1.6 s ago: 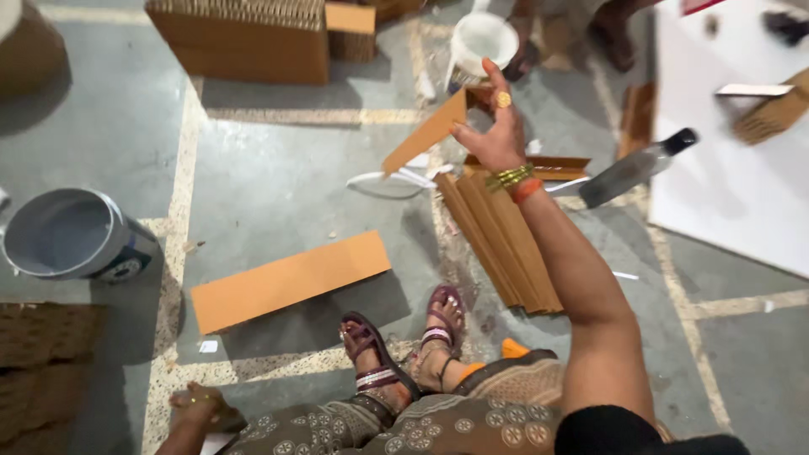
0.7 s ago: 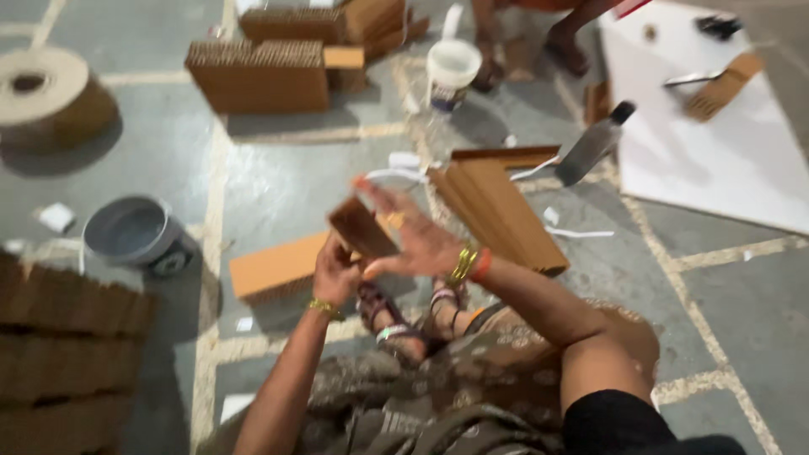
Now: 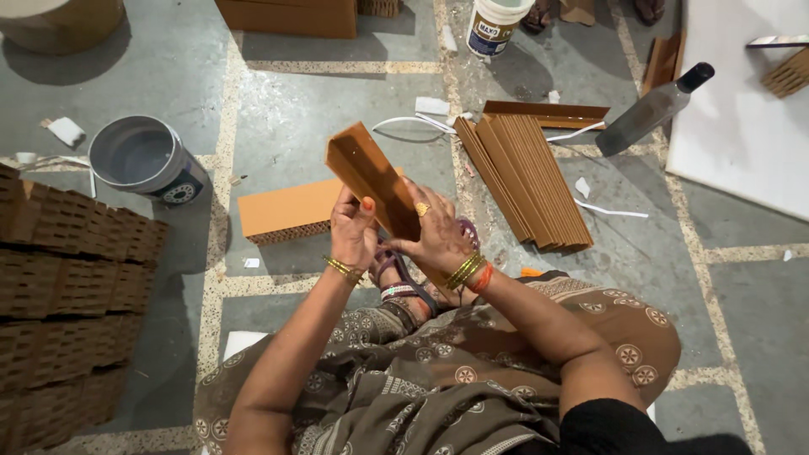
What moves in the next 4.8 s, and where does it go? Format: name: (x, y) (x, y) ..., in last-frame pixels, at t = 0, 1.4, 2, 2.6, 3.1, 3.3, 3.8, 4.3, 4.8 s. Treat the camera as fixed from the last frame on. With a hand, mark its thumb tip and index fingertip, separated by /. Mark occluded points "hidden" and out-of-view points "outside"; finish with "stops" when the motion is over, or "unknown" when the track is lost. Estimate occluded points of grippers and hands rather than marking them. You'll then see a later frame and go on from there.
brown L-shaped cardboard edge strip: (383, 192) (359, 211) (346, 200) (351, 196) (282, 197) (290, 173) (317, 139) (285, 164) (307, 176)
left hand: (368, 201)/(369, 179) (386, 220)/(376, 204) (395, 246)/(378, 190) (386, 221)/(380, 204) (355, 245)/(330, 178) (400, 241)/(385, 185) (392, 224)/(382, 210) (365, 220)/(355, 191) (372, 207)/(364, 196)
right hand: (386, 249)/(407, 174) (389, 246)/(391, 205) (389, 252)/(395, 193) (387, 247)/(387, 208) (391, 251)/(390, 197) (394, 247)/(398, 192) (401, 242)/(396, 221) (399, 256)/(393, 211) (394, 236)/(389, 217)

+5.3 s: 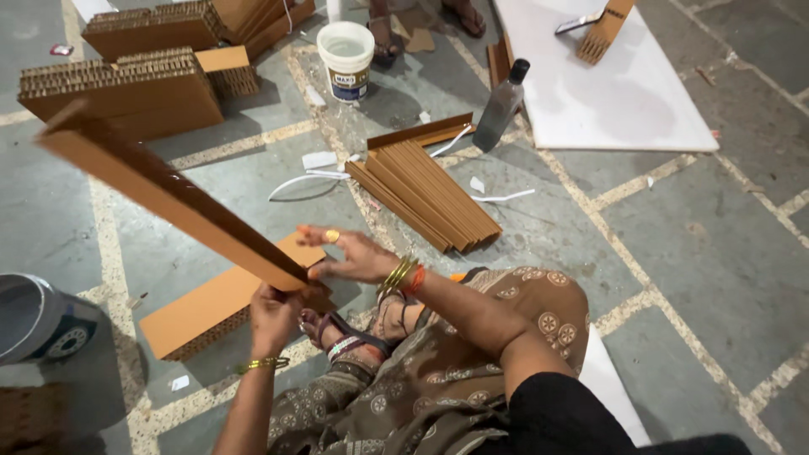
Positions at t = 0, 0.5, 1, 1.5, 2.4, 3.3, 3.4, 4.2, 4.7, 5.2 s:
brown L-shaped cardboard edge strip: (215, 227) (212, 244) (219, 259) (233, 256) (263, 276) (293, 300) (290, 298) (281, 299) (235, 297) (254, 270)
left hand: (307, 290)/(304, 277) (285, 290)/(266, 256) (291, 281)/(285, 263) (298, 279)/(289, 261) (301, 282)/(287, 263) (317, 293)/(304, 288) (315, 293)/(299, 287) (306, 299)/(303, 286) (255, 306)/(235, 282) (305, 294)/(303, 286)
right hand: (314, 274)/(301, 226) (303, 292)/(295, 250) (298, 295)/(294, 272) (309, 279)/(295, 222) (305, 292)/(292, 258) (309, 297)/(313, 286) (307, 299)/(307, 284) (309, 309)/(312, 294) (325, 312)/(304, 278) (325, 297)/(318, 289)

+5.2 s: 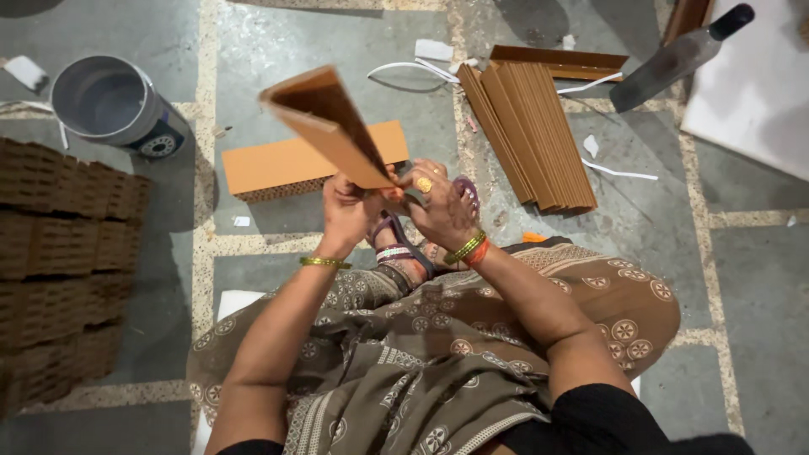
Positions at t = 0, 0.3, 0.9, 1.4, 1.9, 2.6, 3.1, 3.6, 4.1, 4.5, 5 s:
brown L-shaped cardboard edge strip: (344, 142) (295, 152) (290, 122) (228, 137) (264, 142) (300, 156) (316, 184) stops
left hand: (386, 187)/(388, 178) (363, 171)/(361, 154) (385, 187)/(386, 176) (330, 152)/(317, 131) (341, 152)/(334, 134) (207, 182)/(185, 167) (248, 211)/(227, 197) (246, 207)/(217, 190) (238, 202)/(214, 181) (246, 205)/(212, 169) (247, 218)/(226, 167)
right hand: (402, 197)/(399, 186) (397, 216)/(397, 163) (397, 201)/(400, 191) (394, 191)/(399, 140) (398, 151)/(403, 130) (417, 133)/(420, 122) (409, 152)/(410, 152) (406, 154)/(418, 147) (405, 158)/(409, 148) (394, 181)/(407, 147) (391, 180)/(402, 141)

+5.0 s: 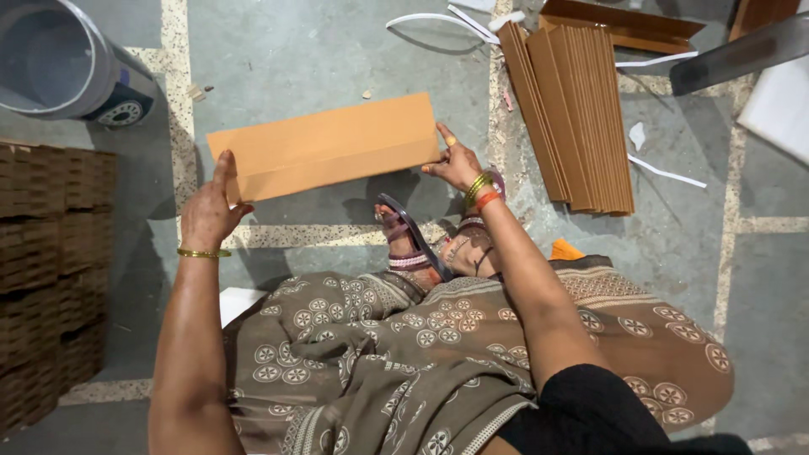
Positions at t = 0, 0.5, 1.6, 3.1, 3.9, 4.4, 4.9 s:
brown L-shaped cardboard edge strip: (336, 169) (340, 170) (338, 165) (350, 198) (330, 194) (329, 190) (345, 225)
tan honeycomb cardboard block: (325, 144) (328, 146) (332, 145) (345, 186) (326, 182) (326, 177) (341, 207)
left hand: (252, 212)/(224, 151) (257, 212)/(224, 152) (268, 217)/(248, 129) (281, 177)/(247, 138) (344, 181)/(321, 153) (260, 161)/(225, 127) (260, 190)/(245, 186)
right hand: (425, 172)/(442, 122) (429, 169)/(439, 108) (430, 157)/(385, 92) (431, 184)/(410, 148) (389, 215)/(361, 165) (394, 190)/(398, 141) (420, 190)/(423, 164)

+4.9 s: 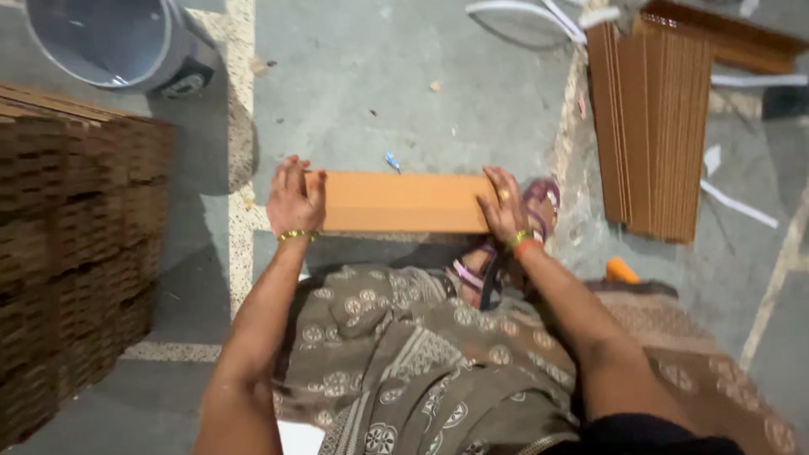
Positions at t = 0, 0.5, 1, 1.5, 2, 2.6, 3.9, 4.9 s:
brown L-shaped cardboard edge strip: (398, 219) (387, 197) (383, 207) (391, 201) (404, 184) (382, 205) (405, 186) (392, 190)
tan honeycomb cardboard block: (398, 201) (386, 181) (382, 192) (391, 186) (404, 170) (382, 190) (405, 173) (391, 175)
left hand: (319, 170)/(303, 162) (289, 144)/(281, 127) (291, 151)/(288, 140) (393, 180)/(389, 153) (408, 165)/(407, 138) (297, 166)/(298, 154) (406, 157)/(398, 134) (317, 143)/(313, 137)
right hand: (480, 194)/(488, 167) (465, 155)/(478, 128) (457, 162)/(466, 136) (397, 180)/(409, 148) (409, 164)/(420, 137) (440, 176)/(448, 143) (405, 162)/(407, 137) (454, 155)/(462, 132)

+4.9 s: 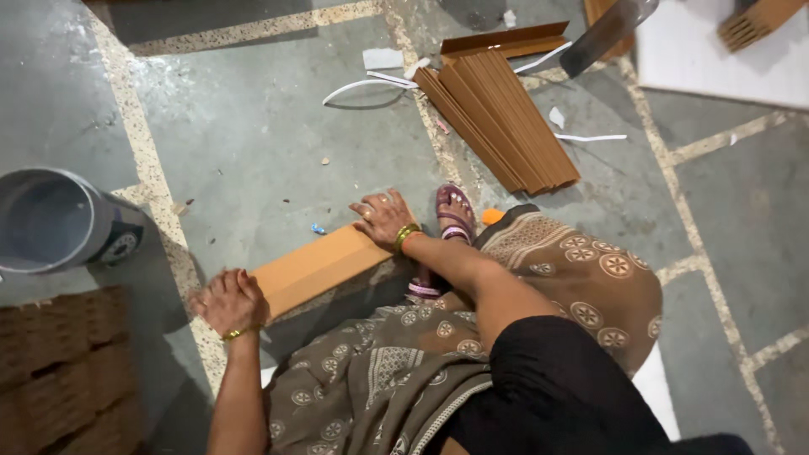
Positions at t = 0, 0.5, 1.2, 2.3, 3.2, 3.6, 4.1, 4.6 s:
brown L-shaped cardboard edge strip: (322, 279) (342, 272) (327, 296) (341, 301) (333, 305) (333, 297) (325, 294) (315, 283)
tan honeycomb cardboard block: (316, 268) (336, 262) (321, 286) (333, 289) (327, 295) (327, 286) (317, 282) (319, 290)
left hand: (244, 275)/(240, 272) (332, 253)/(319, 234) (244, 289)/(229, 279) (325, 280)/(313, 266) (241, 310)/(232, 302) (242, 297)/(240, 293) (201, 339)/(214, 345) (204, 338)/(223, 349)
right hand: (354, 227)/(351, 207) (333, 251)/(328, 230) (356, 240)/(349, 218) (324, 278)/(315, 261) (372, 243)/(368, 223) (369, 234)/(366, 215) (411, 227)/(417, 220) (404, 214)/(407, 225)

